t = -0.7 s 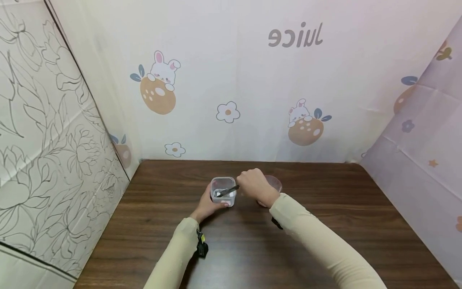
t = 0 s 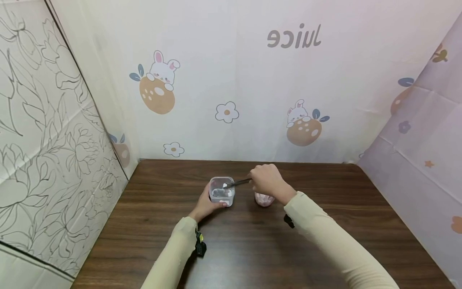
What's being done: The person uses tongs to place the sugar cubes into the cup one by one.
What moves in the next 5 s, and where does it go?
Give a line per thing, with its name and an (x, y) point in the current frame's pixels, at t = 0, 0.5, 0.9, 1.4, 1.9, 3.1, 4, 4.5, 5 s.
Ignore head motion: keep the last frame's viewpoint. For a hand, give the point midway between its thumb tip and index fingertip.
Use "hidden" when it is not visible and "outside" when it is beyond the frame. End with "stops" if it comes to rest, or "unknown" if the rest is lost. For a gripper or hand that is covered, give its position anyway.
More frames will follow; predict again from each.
metal tongs: (239, 183) (248, 180) (255, 178) (265, 177) (277, 177) (274, 185) (274, 187) (276, 182) (276, 176)
white sugar cube: (224, 185) (233, 181) (239, 180) (248, 176) (261, 176) (263, 187) (264, 189) hidden hidden
right hand: (259, 182) (267, 181) (275, 180) (287, 177) (300, 178) (298, 187) (296, 187) (300, 185) (304, 179)

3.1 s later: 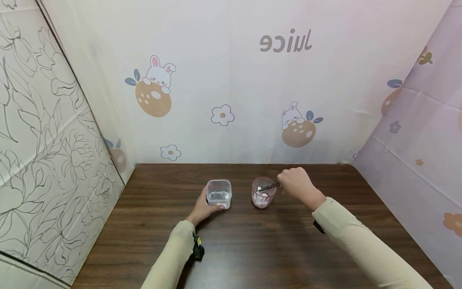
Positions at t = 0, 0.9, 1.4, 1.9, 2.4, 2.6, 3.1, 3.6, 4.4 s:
metal tongs: (270, 186) (270, 188) (271, 183) (271, 177) (258, 180) (251, 181) (237, 184) (230, 188) (225, 192)
right hand: (294, 188) (292, 188) (295, 186) (298, 179) (287, 179) (281, 180) (263, 181) (250, 181) (239, 182)

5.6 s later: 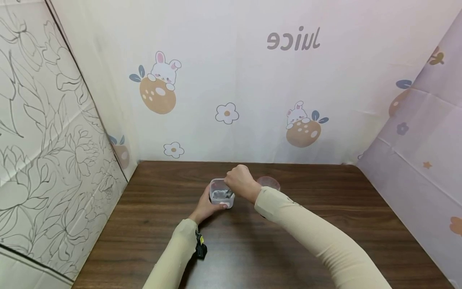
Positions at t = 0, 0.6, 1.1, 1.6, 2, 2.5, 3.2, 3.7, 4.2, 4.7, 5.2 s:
metal tongs: (230, 193) (230, 189) (233, 185) (242, 179) (250, 177) (263, 175) (277, 181) (274, 188) (274, 191) (274, 190) (276, 183)
white sugar cube: hidden (226, 192) (225, 189) (233, 183) (240, 180) (250, 177) (264, 183) (265, 190) (263, 193) hidden hidden
right hand: (243, 183) (247, 181) (257, 180) (271, 180) (280, 178) (291, 177) (305, 184) (301, 191) (300, 194) (300, 193) (302, 184)

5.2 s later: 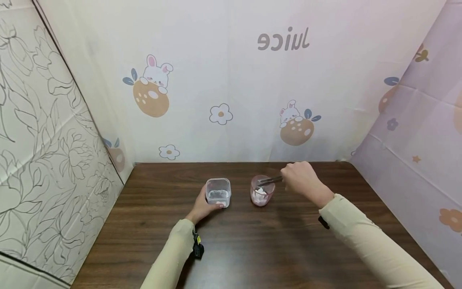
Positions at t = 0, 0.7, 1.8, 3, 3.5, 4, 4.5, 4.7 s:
metal tongs: (271, 181) (251, 174) (227, 190) (223, 193) (223, 194) (224, 194) (226, 190) (229, 188)
right hand: (296, 182) (279, 174) (242, 184) (238, 186) (237, 189) (240, 188) (247, 183) (250, 179)

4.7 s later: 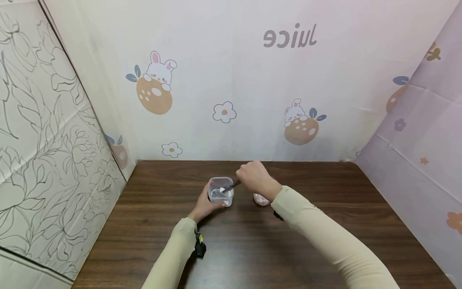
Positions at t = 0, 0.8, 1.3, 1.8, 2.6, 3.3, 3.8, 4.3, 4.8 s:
metal tongs: (232, 187) (244, 179) (261, 174) (276, 178) (273, 186) (272, 186) (276, 182) (272, 175) (255, 175)
white sugar cube: (222, 189) (232, 183) (247, 176) (261, 180) (260, 188) (260, 188) hidden hidden hidden
right hand: (253, 179) (271, 177) (288, 176) (301, 180) (297, 188) (298, 188) (304, 185) (300, 178) (285, 175)

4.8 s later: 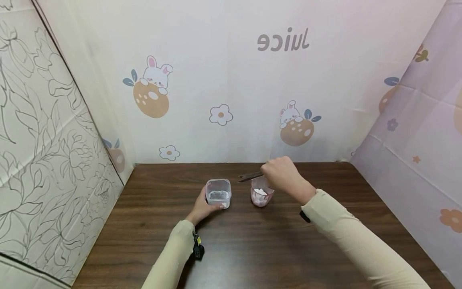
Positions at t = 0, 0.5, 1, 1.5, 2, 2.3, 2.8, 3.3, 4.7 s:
metal tongs: (251, 176) (235, 182) (231, 189) (227, 192) (226, 196) (225, 196) (224, 195) (225, 199) (228, 190)
white sugar cube: (224, 205) (224, 205) (224, 205) (224, 205) (224, 205) (224, 205) (224, 205) hidden (221, 194)
right hand: (281, 175) (260, 179) (252, 181) (240, 184) (235, 187) (235, 187) (236, 186) (234, 188) (247, 182)

